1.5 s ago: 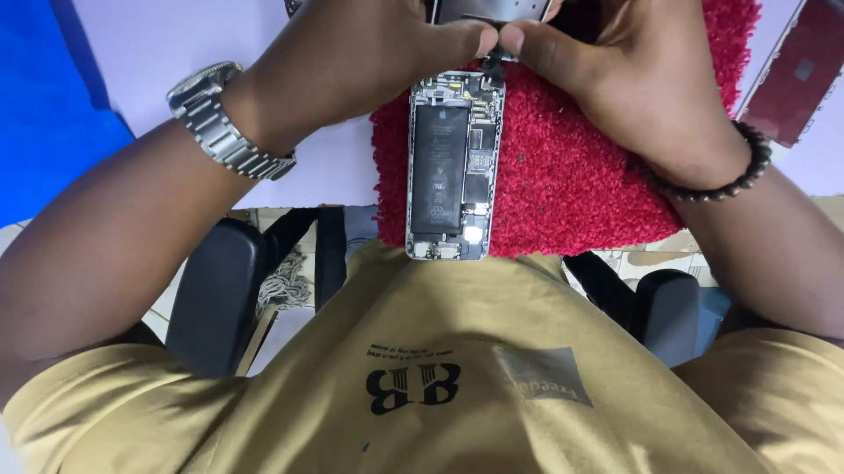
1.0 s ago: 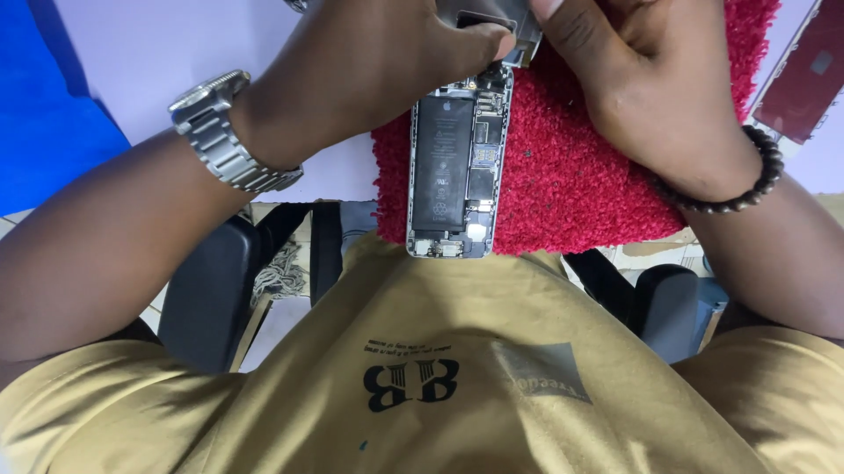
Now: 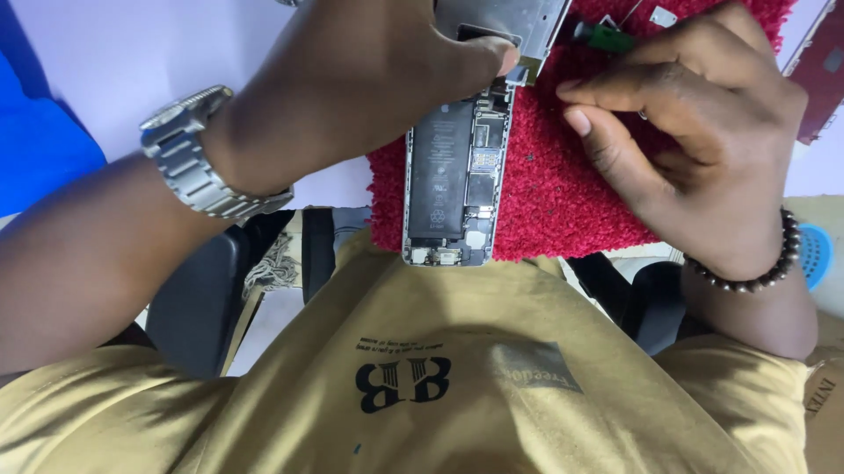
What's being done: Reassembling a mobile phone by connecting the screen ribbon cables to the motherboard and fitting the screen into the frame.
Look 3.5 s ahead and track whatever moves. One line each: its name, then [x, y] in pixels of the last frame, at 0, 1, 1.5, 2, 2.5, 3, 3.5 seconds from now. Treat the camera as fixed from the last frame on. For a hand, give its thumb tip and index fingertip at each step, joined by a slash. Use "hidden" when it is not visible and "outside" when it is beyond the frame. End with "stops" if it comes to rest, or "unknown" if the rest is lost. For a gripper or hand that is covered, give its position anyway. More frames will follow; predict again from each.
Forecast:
phone screen assembly with silver metal back: [506, 21] [532, 40] [534, 30] [532, 29] [529, 26] [523, 20] [520, 12]
left hand: [506, 52]/[420, 64] [465, 56]/[452, 95] [490, 65]/[460, 88] [497, 53]/[462, 83] [486, 57]/[448, 87] [493, 49]/[432, 68] [486, 59]/[431, 66]
right hand: [570, 101]/[571, 95] [555, 113]/[514, 106] [541, 118]/[511, 109] [542, 120]/[508, 107] [541, 121]/[505, 107] [519, 127]/[497, 101] [509, 125]/[491, 101]

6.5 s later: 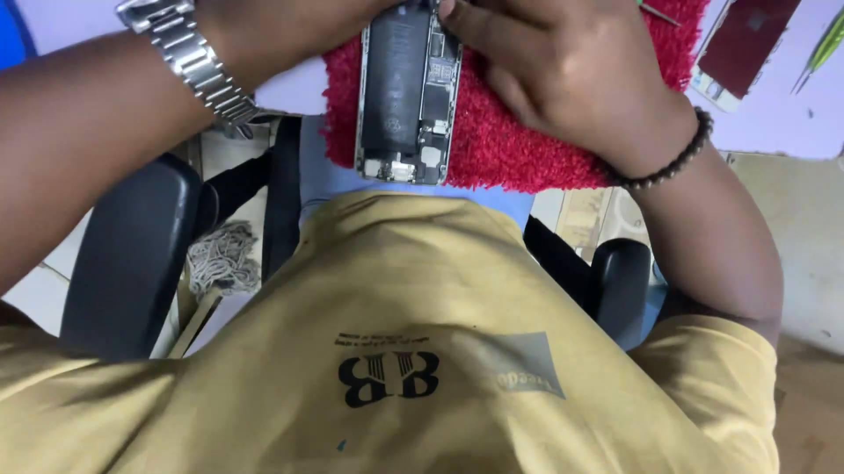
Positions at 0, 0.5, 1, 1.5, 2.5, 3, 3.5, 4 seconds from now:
right hand: [493, 28]/[452, 11] [491, 21]/[449, 10] [478, 41]/[450, 6] [478, 40]/[450, 8] [474, 32]/[451, 4] [499, 34]/[455, 12] [538, 13]/[485, 16] [457, 18]/[468, 4]

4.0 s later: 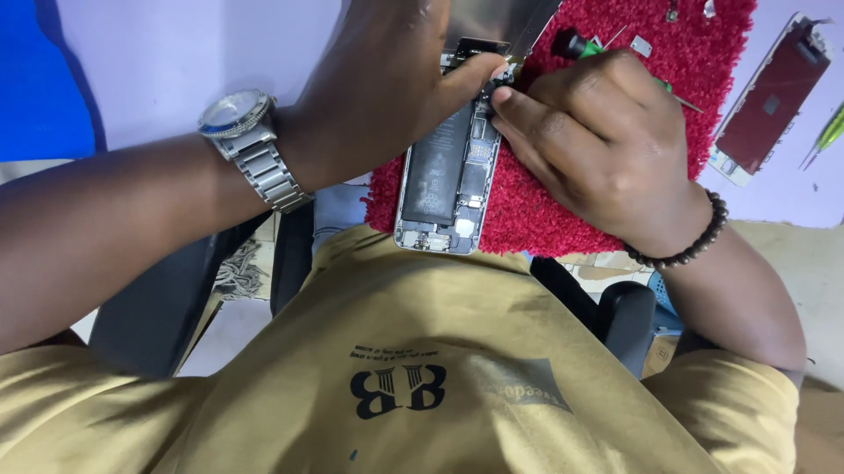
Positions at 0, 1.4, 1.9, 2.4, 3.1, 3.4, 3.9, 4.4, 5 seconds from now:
right hand: [493, 108]/[505, 99] [522, 115]/[499, 107] [516, 124]/[498, 102] [532, 115]/[500, 102] [532, 114]/[504, 105] [521, 119]/[510, 112] [498, 106]/[508, 107] [498, 98]/[493, 96] [511, 121]/[496, 99]

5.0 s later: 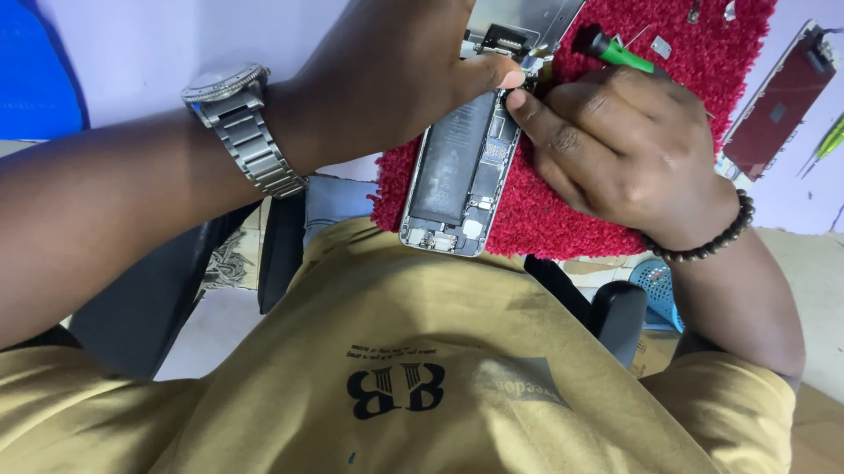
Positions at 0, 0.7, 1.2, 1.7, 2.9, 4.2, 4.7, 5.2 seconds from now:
phone screen assembly with silver metal back: [524, 18] [522, 24] [518, 28] outside outside outside outside outside
left hand: [509, 71]/[450, 41] [510, 66]/[446, 51] [505, 65]/[448, 61] [501, 54]/outside [501, 60]/outside [505, 62]/outside [520, 64]/outside [526, 40]/outside
right hand: [530, 119]/[515, 95] [525, 127]/[511, 93] [543, 108]/[508, 77] [523, 127]/[517, 106] [544, 113]/[512, 100] [516, 89]/[532, 94] [507, 112]/[513, 107] [516, 75]/[529, 60]

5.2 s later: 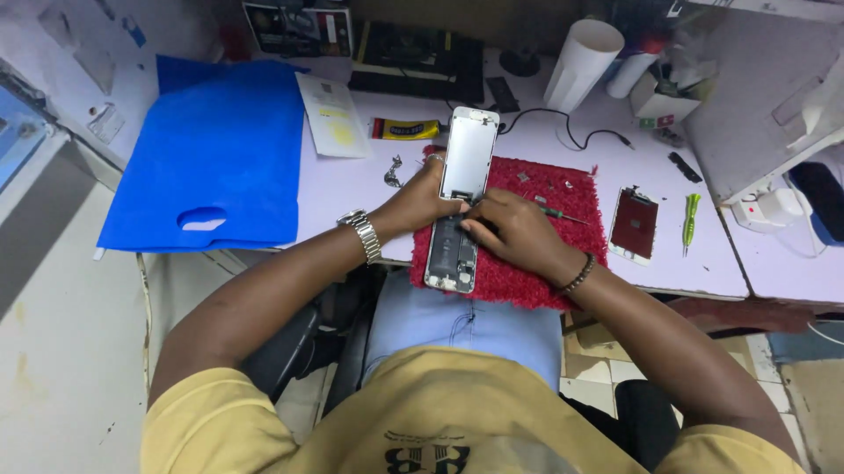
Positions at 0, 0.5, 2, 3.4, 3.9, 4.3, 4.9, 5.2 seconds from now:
left hand: [470, 215]/[457, 171] [466, 208]/[454, 158] stops
right hand: [466, 225]/[472, 221] [469, 219]/[471, 214] [471, 214]/[473, 210] [474, 213]/[474, 210] [487, 221]/[470, 219] [475, 224]/[464, 219] [475, 231]/[465, 219] [482, 226]/[464, 218]

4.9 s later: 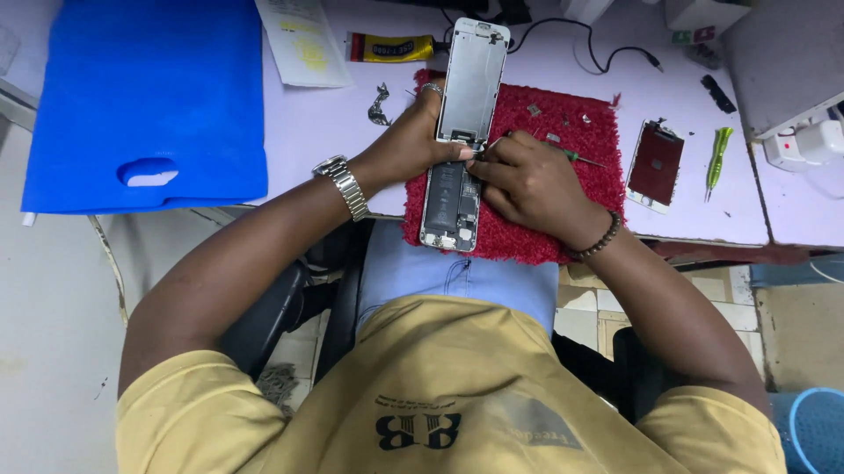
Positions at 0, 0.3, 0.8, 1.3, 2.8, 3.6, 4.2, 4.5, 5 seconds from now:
phone screen assembly with silver metal back: [472, 82] [474, 82] [476, 82] [471, 97] [472, 100] stops
left hand: [474, 152]/[460, 90] [472, 152]/[457, 89] [473, 154]/[452, 88] [470, 154]/[454, 96] [466, 160]/[448, 95] [464, 157]/[449, 109] [465, 157]/[443, 125] [467, 157]/[450, 89] [469, 157]/[447, 81]
right hand: [483, 180]/[473, 166] [492, 174]/[471, 165] [493, 175]/[478, 167] [503, 155]/[484, 150] [485, 168]/[478, 156] [470, 167]/[474, 161] [473, 168]/[478, 165] [471, 164]/[477, 166] [486, 172]/[468, 161]

